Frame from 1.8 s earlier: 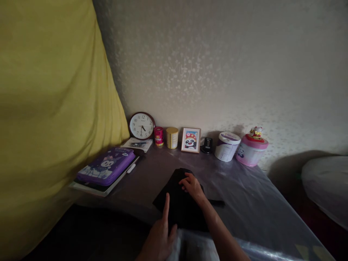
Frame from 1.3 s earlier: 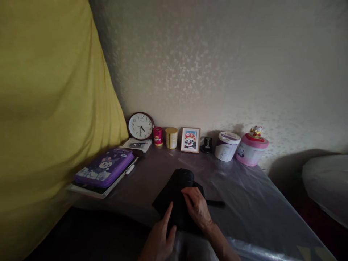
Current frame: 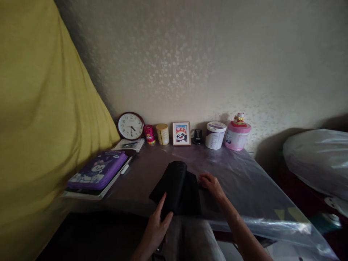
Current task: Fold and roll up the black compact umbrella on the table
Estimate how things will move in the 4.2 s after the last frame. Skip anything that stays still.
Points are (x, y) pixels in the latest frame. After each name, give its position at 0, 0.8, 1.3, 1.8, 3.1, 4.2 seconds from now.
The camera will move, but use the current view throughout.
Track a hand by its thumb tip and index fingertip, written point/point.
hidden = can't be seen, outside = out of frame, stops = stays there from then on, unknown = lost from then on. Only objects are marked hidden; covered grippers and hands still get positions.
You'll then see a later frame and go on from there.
left hand: (172, 209)/(165, 194) (168, 204)/(160, 193) stops
right hand: (202, 177)/(199, 176) (204, 189)/(199, 188) (195, 181)/(190, 179) (181, 219)/(175, 213) (179, 173)/(182, 166) (172, 176)/(173, 168)

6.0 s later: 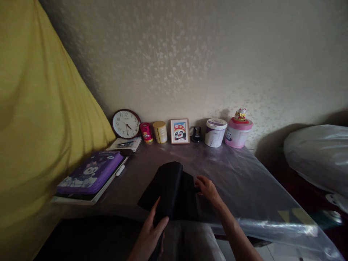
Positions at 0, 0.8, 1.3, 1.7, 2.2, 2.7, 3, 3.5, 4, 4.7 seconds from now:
left hand: (168, 213)/(158, 200) (164, 209)/(157, 199) (166, 210)/(157, 199) (167, 210)/(158, 199) (169, 216)/(162, 199) (174, 222)/(162, 202) (173, 219)/(155, 199) (174, 222)/(164, 197) (170, 222)/(162, 199) (167, 221)/(153, 195)
right hand: (198, 181)/(195, 178) (193, 185)/(195, 184) (194, 184)/(192, 185) (190, 178)/(192, 175) (182, 172)/(183, 168) (174, 171)/(178, 164) (172, 173)/(176, 164) (172, 177)/(170, 171) (177, 173)/(172, 169) (185, 167)/(181, 167)

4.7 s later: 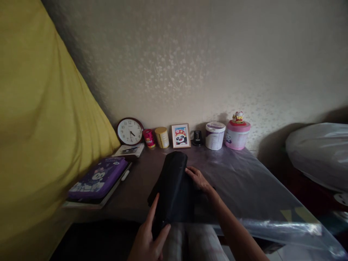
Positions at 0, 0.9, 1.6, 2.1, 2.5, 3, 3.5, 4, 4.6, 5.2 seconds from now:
left hand: (170, 219)/(157, 197) (169, 219)/(162, 195) (172, 216)/(163, 198) (172, 215)/(162, 197) (172, 214)/(161, 197) (174, 218)/(164, 198) (173, 219)/(157, 197) (172, 219)/(166, 198) (172, 217)/(163, 198) (172, 214)/(162, 199)
right hand: (186, 170)/(183, 170) (194, 164)/(187, 175) (197, 182)/(197, 178) (196, 183)/(195, 181) (192, 176)/(190, 175) (176, 175)/(177, 171) (169, 194)/(165, 194) (172, 190)/(167, 187) (181, 177)/(176, 174) (197, 178)/(194, 176)

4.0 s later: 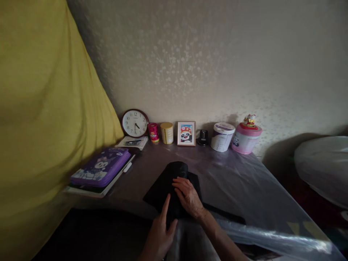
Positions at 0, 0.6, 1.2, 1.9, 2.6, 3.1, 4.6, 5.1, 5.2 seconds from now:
right hand: (176, 188)/(171, 184) (185, 176)/(180, 172) (201, 178)/(198, 176) (196, 176)/(194, 180) (186, 169)/(186, 168) (179, 173)/(178, 168) (181, 181)/(175, 176) (198, 180)/(193, 178) (197, 180)/(193, 178)

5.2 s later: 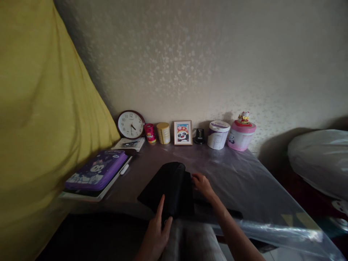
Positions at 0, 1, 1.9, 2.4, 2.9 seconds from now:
right hand: (194, 178)/(190, 176) (187, 168)/(185, 167) (174, 187)/(171, 186) (175, 195)/(168, 192) (187, 172)/(182, 166)

